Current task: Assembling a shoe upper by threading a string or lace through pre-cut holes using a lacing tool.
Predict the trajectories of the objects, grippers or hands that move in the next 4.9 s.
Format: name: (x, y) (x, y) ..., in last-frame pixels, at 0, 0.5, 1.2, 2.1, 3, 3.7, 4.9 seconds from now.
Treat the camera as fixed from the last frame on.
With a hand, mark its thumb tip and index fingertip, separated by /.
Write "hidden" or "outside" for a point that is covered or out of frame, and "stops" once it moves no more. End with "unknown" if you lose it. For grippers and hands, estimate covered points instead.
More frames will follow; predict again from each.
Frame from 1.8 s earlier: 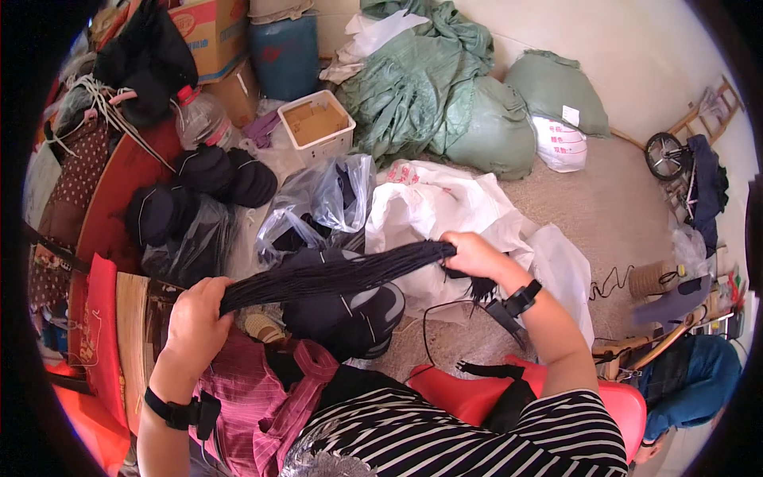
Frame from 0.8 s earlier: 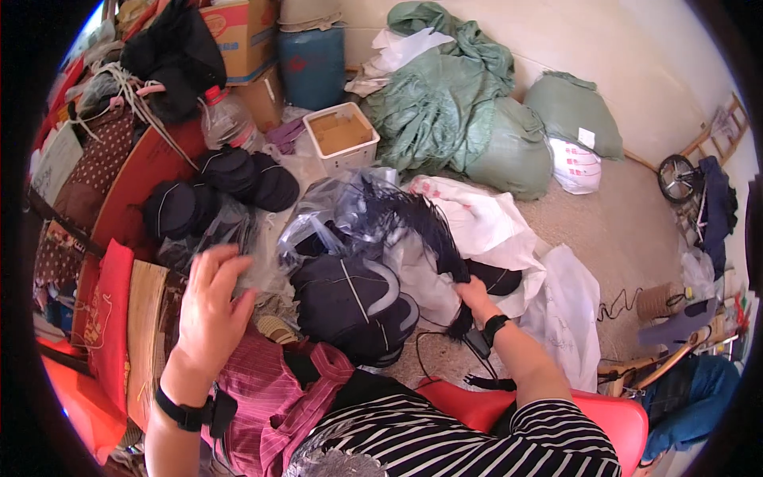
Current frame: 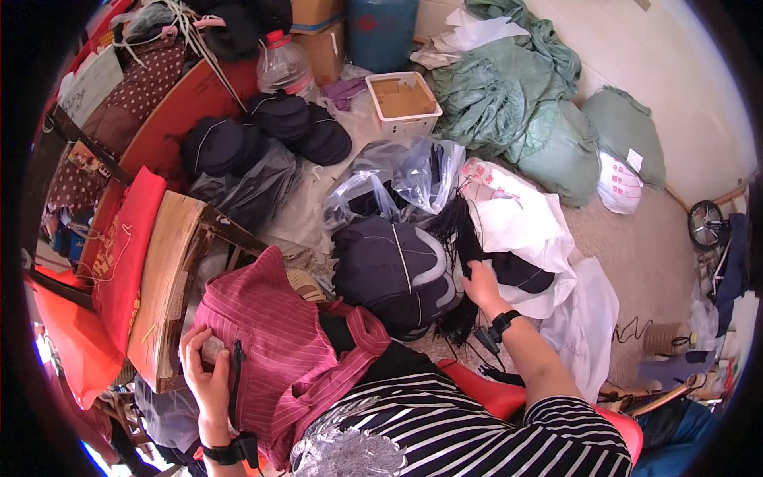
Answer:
bundle of black laces: (463, 253) (457, 225) (457, 225) (457, 225) (457, 225) (457, 225) hidden
stack of navy shoe uppers: (391, 256) (391, 256) (391, 256) (391, 256) (382, 258) (370, 262) (213, 353)
white string tie: (402, 256) (402, 256) (402, 256) (402, 256) (392, 258) (373, 262) (210, 386)
left hand: (221, 356)/(208, 335) (225, 358)/(209, 336) (222, 352)/(211, 332) (228, 356)/(213, 335) (228, 352)/(213, 329) (232, 354)/(214, 334) (238, 401)/(220, 354)
right hand: (461, 282)/(472, 266) (466, 266)/(463, 273) (618, 197)/(614, 186) (434, 237)/(437, 243) (420, 243)/(435, 242) (411, 249)/(411, 246) (219, 328)/(208, 287)

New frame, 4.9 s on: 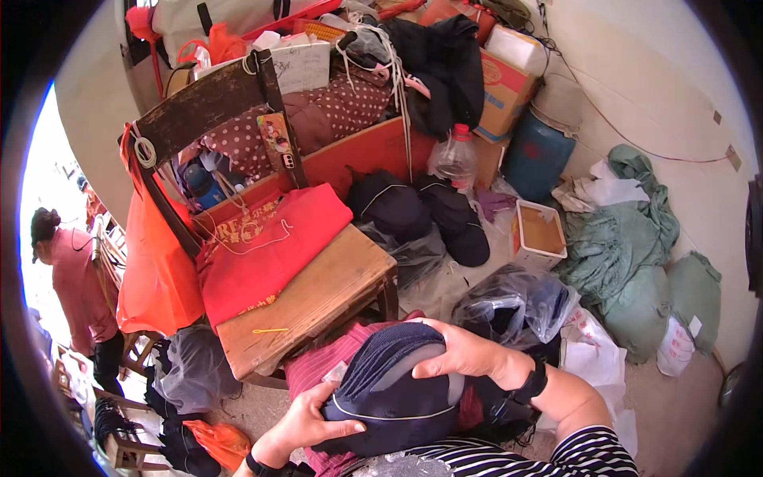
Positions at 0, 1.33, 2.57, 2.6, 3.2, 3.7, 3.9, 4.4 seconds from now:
stack of navy shoe uppers: (393, 391) (348, 379) (226, 308) (230, 305) (178, 405) (244, 458) (257, 453) (268, 450)
white string tie: (391, 417) (347, 383) hidden hidden hidden hidden hidden hidden
left hand: (365, 431)/(354, 387) (364, 403)/(348, 366) (248, 389)/(219, 347) (245, 384)/(215, 343) (202, 437)/(187, 419) (272, 465)/(258, 463) (283, 456)/(275, 454) (292, 451)/(288, 449)
right hand: (412, 375)/(392, 336) (376, 393)/(382, 387) (410, 315)/(417, 317) (412, 316)/(418, 318) (414, 320)/(419, 321) (385, 343)/(390, 339) (389, 335)/(393, 334) (390, 333)/(395, 333)

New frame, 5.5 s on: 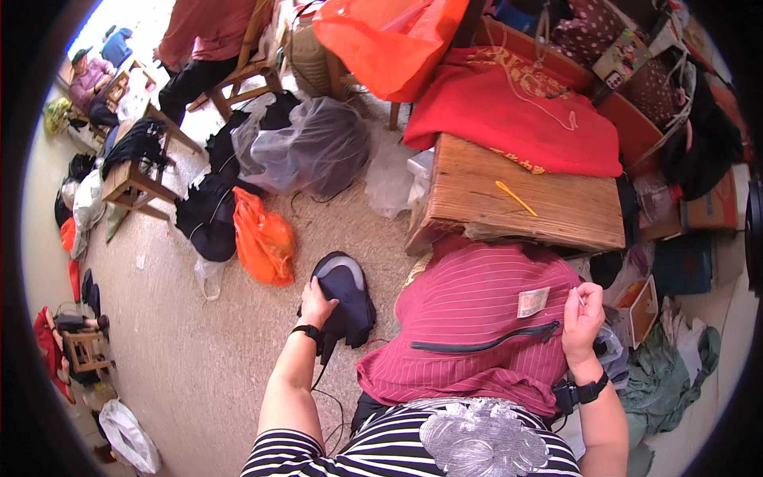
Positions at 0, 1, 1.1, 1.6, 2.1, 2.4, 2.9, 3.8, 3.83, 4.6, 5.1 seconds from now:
stack of navy shoe uppers: (342, 301) (350, 303) (348, 304) (358, 300) stops
white string tie: hidden (504, 207) (499, 187) (510, 163) stops
yellow lacing needle: (515, 198) (515, 198) (515, 198) (515, 198) (508, 200) (549, 201) (633, 295) (566, 333) (563, 335) (537, 321) (537, 319)
single navy shoe upper: hidden hidden hidden hidden (340, 293) (383, 230) (519, 324) (535, 325) stops
left hand: (335, 303)/(312, 275) (328, 295)/(308, 275) (328, 299)/(308, 280) (327, 294)/(311, 274) (321, 287)/(318, 286) (373, 301)/(370, 305) (462, 363)/(482, 356) (532, 337)/(545, 317) (529, 335)/(541, 318) (514, 321)/(523, 320) (514, 320)/(522, 318)
right hand: (573, 291)/(576, 294) (517, 191)/(511, 190) (520, 179)/(515, 177) (523, 199)/(528, 187) (514, 209)/(519, 204) (533, 217)/(535, 201) (611, 293)/(604, 278) (548, 339)/(545, 329) (547, 342)/(546, 330) (557, 385)/(555, 385) (566, 384)/(563, 385)

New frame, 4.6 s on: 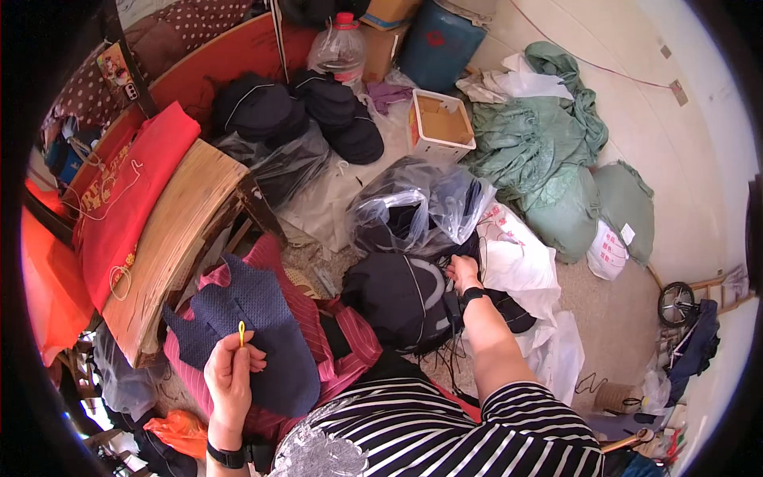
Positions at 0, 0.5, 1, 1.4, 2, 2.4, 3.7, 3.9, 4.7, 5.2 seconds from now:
yellow lacing needle: (242, 334) (242, 332) (243, 333) (239, 333) (243, 341) (231, 349) (195, 336) (195, 336) (208, 341) (219, 342)
single black lace: hidden hidden hidden hidden (447, 287) (265, 374) (232, 313) (232, 312) (244, 324) (257, 317)
left hand: (241, 347)/(248, 336) (240, 347)/(247, 334) (241, 345)/(246, 333) (235, 348)/(239, 335) (238, 349)/(246, 342) (242, 355)/(255, 352) (234, 333)/(235, 315) (233, 331)/(234, 315) (244, 338)/(237, 321) (245, 344)/(242, 331)
right hand: (452, 255)/(453, 255) (455, 247)/(454, 251) (478, 265)/(486, 266) (474, 288)/(481, 291) (443, 256)/(441, 256) (296, 396)/(295, 390) (237, 307)/(232, 302) (236, 308)/(230, 305) (241, 319)/(237, 316) (252, 302)/(242, 299)

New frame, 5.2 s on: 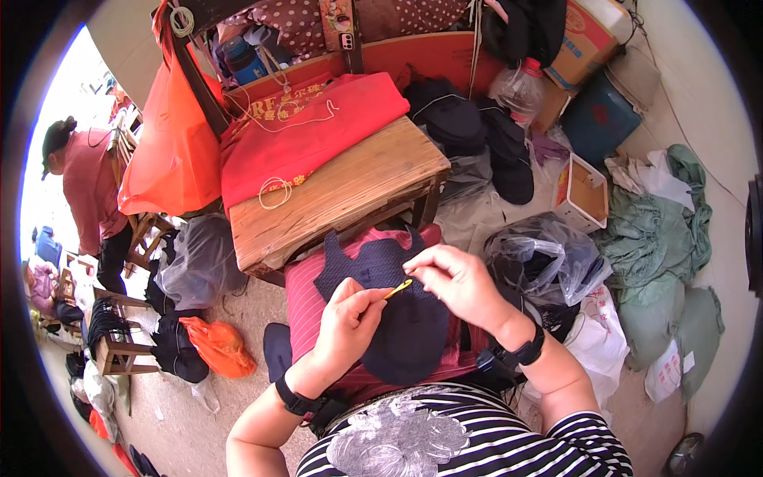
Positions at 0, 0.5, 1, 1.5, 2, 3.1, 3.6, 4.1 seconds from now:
yellow lacing needle: (398, 289) (425, 267) (400, 277) (391, 284) (355, 306) (394, 270) (409, 282) (387, 282)
single black lace: (412, 286) (457, 294) (434, 291) (411, 287) (387, 284) hidden hidden hidden
left hand: (382, 304)/(389, 291) (394, 311)/(400, 281) (394, 315)/(408, 288) (382, 302)/(364, 301) (336, 329)/(325, 330) (382, 321)/(385, 297) (390, 337)/(403, 307) (392, 336)/(406, 311)
right hand: (419, 272)/(410, 265) (446, 264)/(445, 263) (422, 270)/(418, 270) (404, 291)/(411, 269) (399, 307)/(409, 268) (419, 274)/(412, 272) (430, 283)/(434, 279) (407, 288)/(408, 284)

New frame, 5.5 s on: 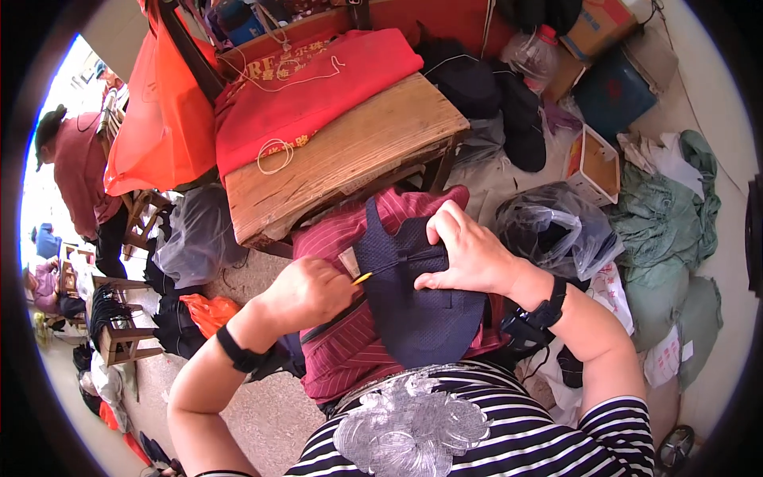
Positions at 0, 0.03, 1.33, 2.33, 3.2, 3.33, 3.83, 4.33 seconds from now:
yellow lacing needle: (361, 279) (353, 281) (215, 300) (215, 291) hidden hidden hidden hidden
single black lace: (399, 261) (396, 262) (341, 273) (333, 267) (330, 273) (329, 273) (328, 274) (362, 268)
left hand: (355, 295)/(335, 297) (345, 298)/(324, 301) (206, 295)/(207, 292) (205, 286)/(208, 283) (172, 295)/(173, 295) (173, 298)/(174, 299) (181, 301)/(180, 300) (279, 292)/(282, 272)
right hand: (419, 284)/(434, 240) (419, 284)/(434, 240) (447, 259)/(447, 249) (463, 238)/(457, 233) (441, 256)/(447, 253) stops

